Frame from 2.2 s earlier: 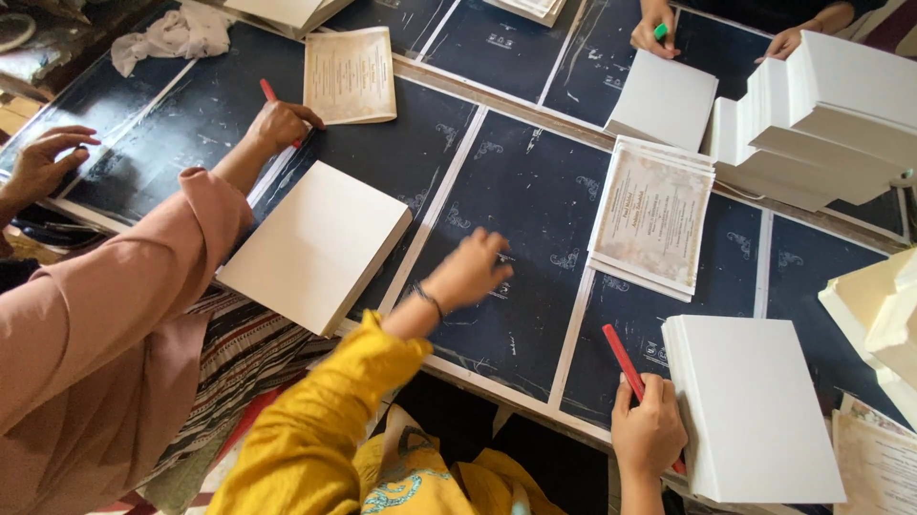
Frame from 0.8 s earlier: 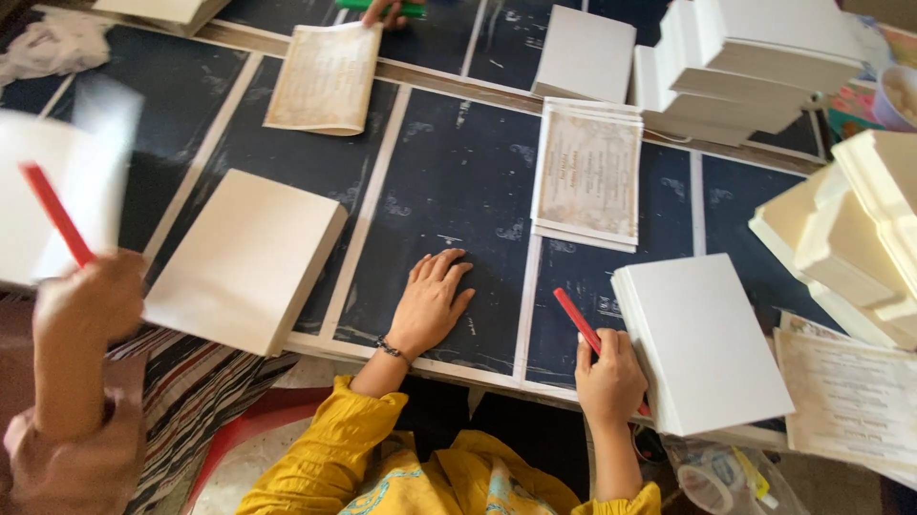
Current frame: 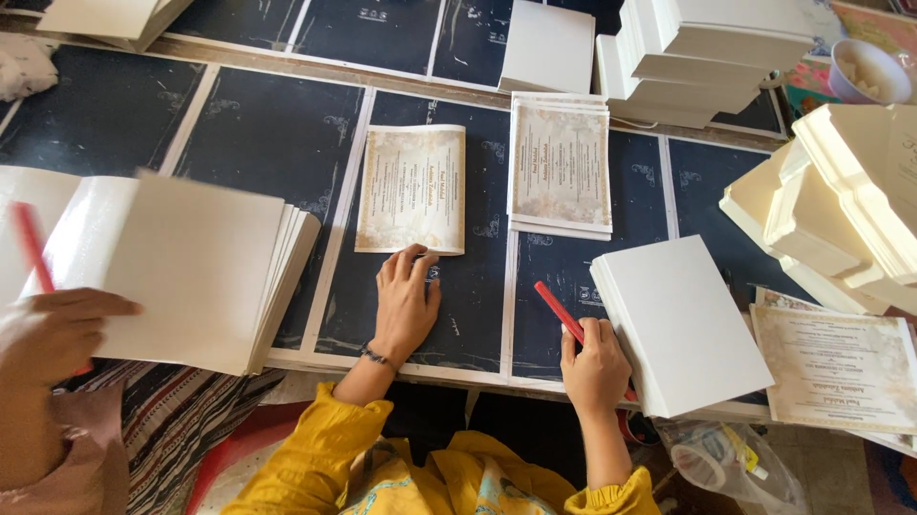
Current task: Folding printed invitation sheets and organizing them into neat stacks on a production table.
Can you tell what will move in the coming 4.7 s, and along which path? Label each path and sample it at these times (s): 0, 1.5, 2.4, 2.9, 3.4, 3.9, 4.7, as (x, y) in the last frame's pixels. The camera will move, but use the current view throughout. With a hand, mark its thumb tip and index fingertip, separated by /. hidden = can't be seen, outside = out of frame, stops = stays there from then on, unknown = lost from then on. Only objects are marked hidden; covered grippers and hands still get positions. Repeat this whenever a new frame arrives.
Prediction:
red stick tool: (582, 338) (563, 382) (531, 393) (593, 359) (787, 340) (662, 359) (600, 358)
folded printed invitation sheet: (411, 189) (464, 337) (475, 339) (462, 320) stops
blank white card: hidden hidden hidden hidden (686, 322) (574, 314) (522, 322)
left hand: (438, 280)/(438, 261) (528, 402)/(508, 370) (467, 362)/(465, 351) (336, 338)/(328, 342) (335, 327)/(332, 322) (472, 367)/(468, 344) (457, 377)/(453, 349)
right hand: (570, 332)/(579, 328) (528, 379)/(522, 361) (512, 398)/(513, 391) (586, 365)/(590, 364) (731, 336)/(770, 339) (622, 364)/(642, 351) (563, 358)/(580, 350)

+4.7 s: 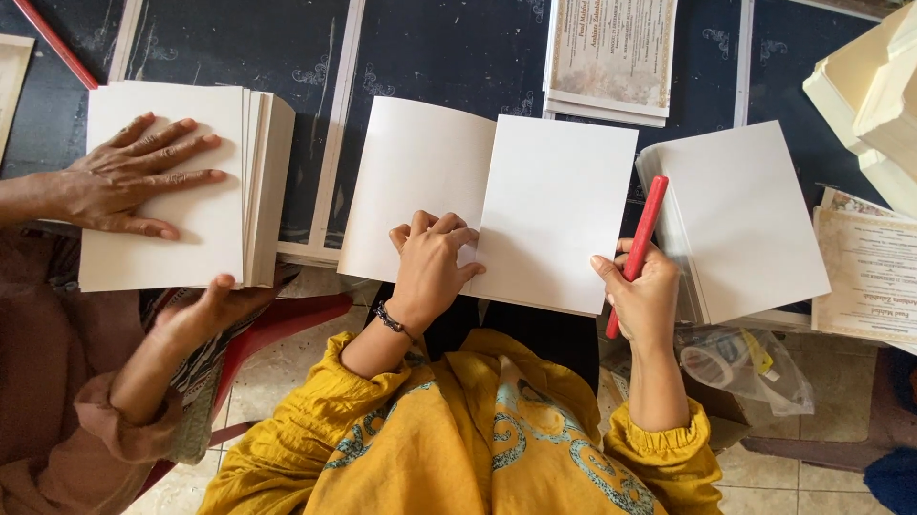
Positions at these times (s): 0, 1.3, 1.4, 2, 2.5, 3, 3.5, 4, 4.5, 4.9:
red stick tool: (636, 256) (613, 249) (611, 247) (611, 257) (617, 248) (505, 271) (496, 255) (523, 266) (592, 231) (624, 231)
folded printed invitation sheet: (483, 205) (488, 204) (487, 203) (548, 204) (543, 203) (540, 195) (538, 195) (539, 202) (542, 208) outside
left hand: (477, 272)/(473, 243) (410, 313)/(410, 275) (396, 291)/(393, 250) (551, 287)/(548, 221) (539, 320)/(575, 274) (527, 352)/(559, 324) (531, 349)/(557, 324) (459, 262)/(462, 230) (498, 241)/(484, 200) (521, 85)/(516, 31)
right hand: (594, 256)/(613, 248) (583, 260)/(606, 256) (581, 259)/(605, 255) (570, 279)/(601, 271) (593, 261)/(610, 251) (492, 257)/(464, 246) (485, 241)/(462, 221) (532, 262)/(511, 237) (593, 237)/(588, 208) (606, 221)/(626, 212)

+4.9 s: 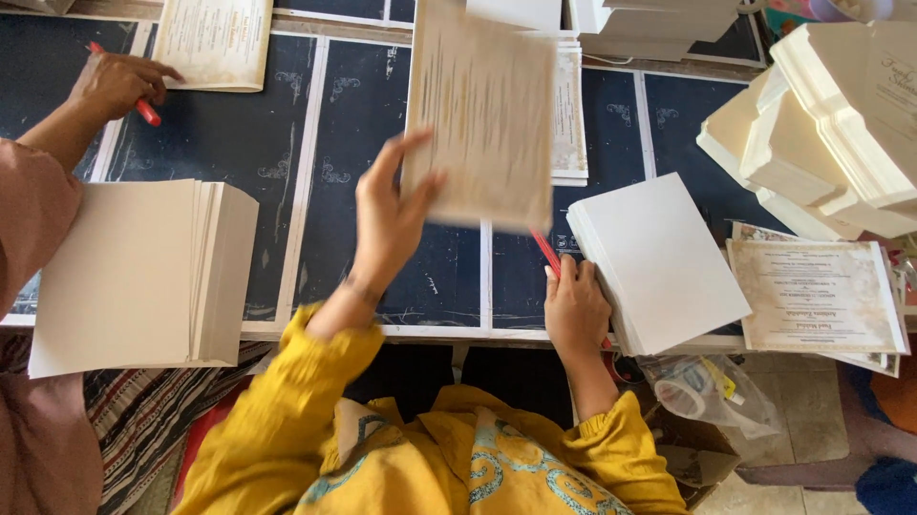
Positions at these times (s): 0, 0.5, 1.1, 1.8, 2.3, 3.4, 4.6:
red stick tool: (565, 279) (568, 283) (568, 283) (565, 283) (567, 284) (566, 284) (561, 301)
folded printed invitation sheet: (480, 114) (529, 94) (529, 102) stops
left hand: (441, 174)/(430, 135) (509, 184)/(476, 129) (511, 188)/(488, 134) (473, 308)/(446, 250) (470, 303)/(446, 251) (464, 297)/(447, 255) (431, 281)/(430, 260)
right hand: (547, 272)/(564, 262) (550, 270)/(563, 261) (549, 270)/(562, 261) (549, 273)/(562, 265) (549, 274)/(562, 265) (547, 275)/(562, 267) (558, 302)/(563, 277)

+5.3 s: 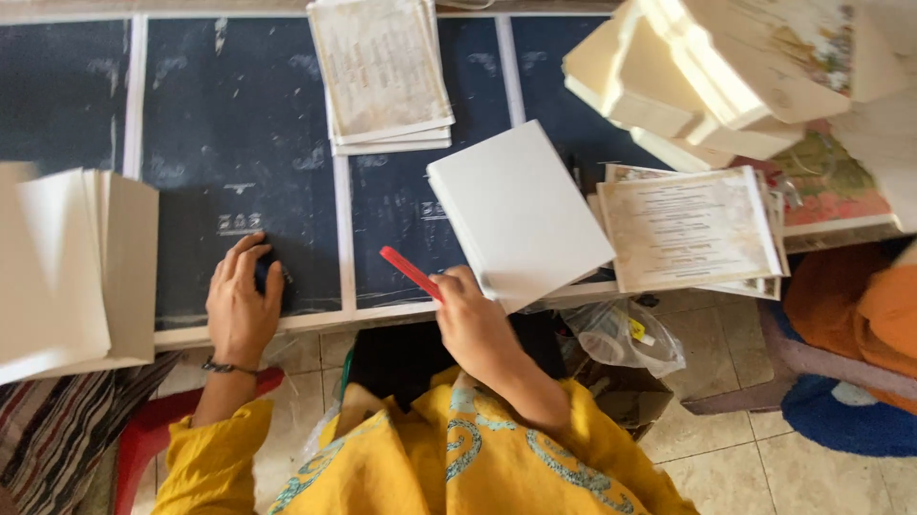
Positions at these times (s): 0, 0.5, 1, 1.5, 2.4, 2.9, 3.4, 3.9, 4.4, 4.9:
red stick tool: (441, 293) (645, 223) (788, 272) (810, 280) (492, 239) (496, 237) (503, 241) (507, 265) (507, 271) (509, 254)
stack of blank white cards: (521, 216) (522, 215) (560, 209) (598, 209) stops
thin pile of printed invitations: (691, 229) (691, 228) (686, 232) (729, 230) stops
folded printed invitation sheet: hidden hidden hidden hidden (18, 4) outside (402, 179) (400, 240) (398, 249) (371, 243)
left hand: (277, 262)/(272, 247) (469, 253)/(438, 218) (537, 236)/(488, 191) (561, 225)/(526, 189) (174, 51)/(138, 26) outside (243, 163)/(259, 173) (473, 289)/(457, 287) (453, 294)/(448, 293) (247, 304)/(242, 307)
right hand: (448, 303)/(441, 277) (613, 229)/(619, 225) (738, 259)/(795, 263) (789, 257)/(815, 275) (471, 245)/(493, 230) (476, 238)/(496, 225) (514, 197)/(467, 210) (481, 260)/(474, 251) (462, 279)/(467, 270) (500, 272)/(506, 255)

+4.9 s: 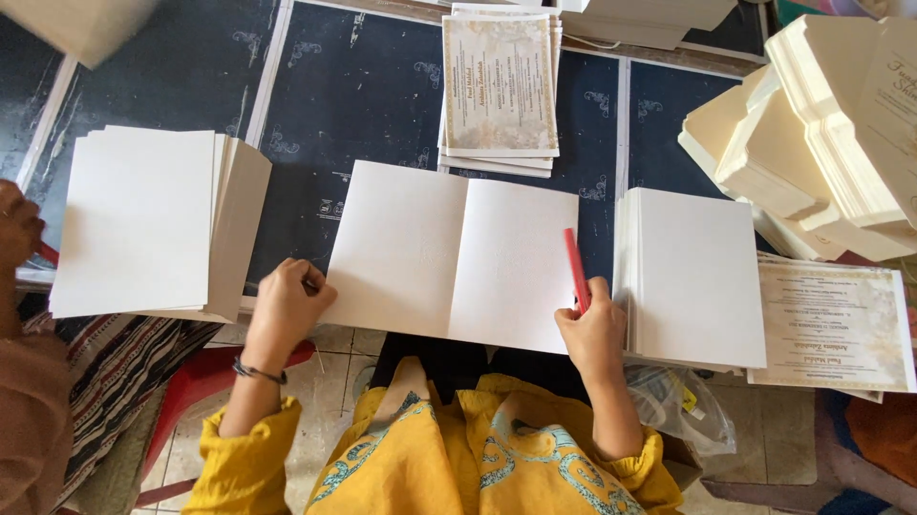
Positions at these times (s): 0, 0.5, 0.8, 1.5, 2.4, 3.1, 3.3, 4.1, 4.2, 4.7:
red stick tool: (583, 296) (778, 296) (797, 285) (603, 288) (582, 269) (578, 271) (582, 268) (565, 289) (562, 291) (567, 278)
folded printed invitation sheet: (457, 257) (454, 262) (454, 262) (452, 259) (451, 258) (454, 258) (454, 259) (487, 254) stops
blank white card: hidden (695, 279) (713, 273) (523, 263) (512, 263) (514, 264) (514, 264) hidden hidden hidden
left hand: (326, 290)/(321, 291) (313, 283)/(305, 276) (356, 282)/(349, 268) (446, 317)/(449, 292) (447, 317)/(454, 286) (453, 325)/(463, 300) (450, 385)/(467, 365) (517, 302)/(498, 243) (518, 304)/(498, 244) (522, 363)/(534, 299)
right hand: (570, 312)/(580, 296) (722, 296)/(771, 304) (738, 294)/(790, 303) (569, 289)/(589, 280) (554, 286)/(574, 279) (555, 290)/(574, 284) (557, 289)/(577, 275) (527, 315)/(557, 292) (526, 319)/(555, 291) (561, 284)/(566, 269)

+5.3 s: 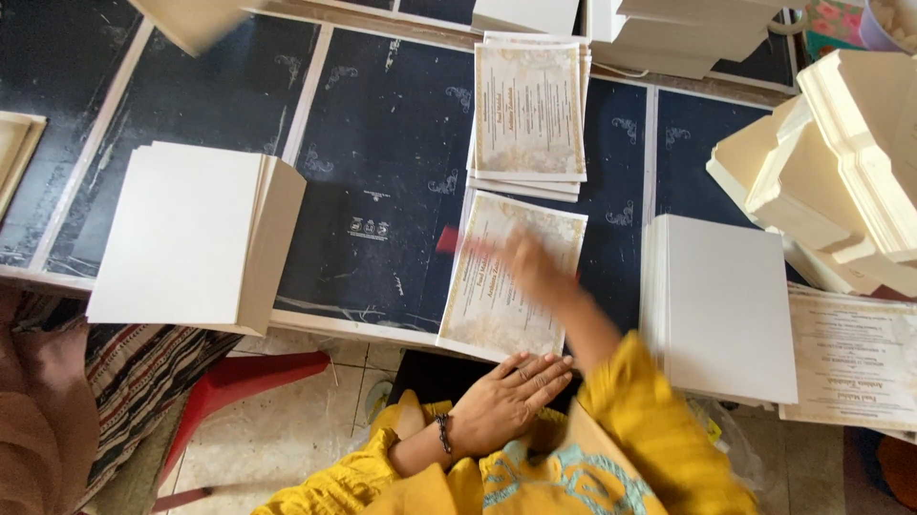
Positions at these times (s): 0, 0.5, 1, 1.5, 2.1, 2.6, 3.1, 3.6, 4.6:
red stick tool: (509, 257) (536, 277) (549, 303) (529, 352) (601, 294) (599, 290) (595, 287) (590, 293) (590, 294)
folded printed invitation sheet: (513, 279) (512, 281) (513, 282) (513, 280) (511, 259) (534, 126) stops
left hand: (539, 410)/(570, 375) (538, 411)/(569, 382) (536, 411)/(565, 390) (457, 310)/(447, 273) (472, 283)/(454, 234) (498, 180)/(473, 137) (496, 220)/(478, 177) (494, 218)/(477, 179) (497, 227)/(493, 192)
right hand: (495, 260)/(471, 243) (517, 276)/(491, 257) (533, 289)/(492, 270) (515, 344)/(500, 330) (589, 292)/(603, 282) (580, 286)/(602, 278) (573, 288)/(598, 281) (564, 296)/(594, 284) (565, 296)/(591, 287)

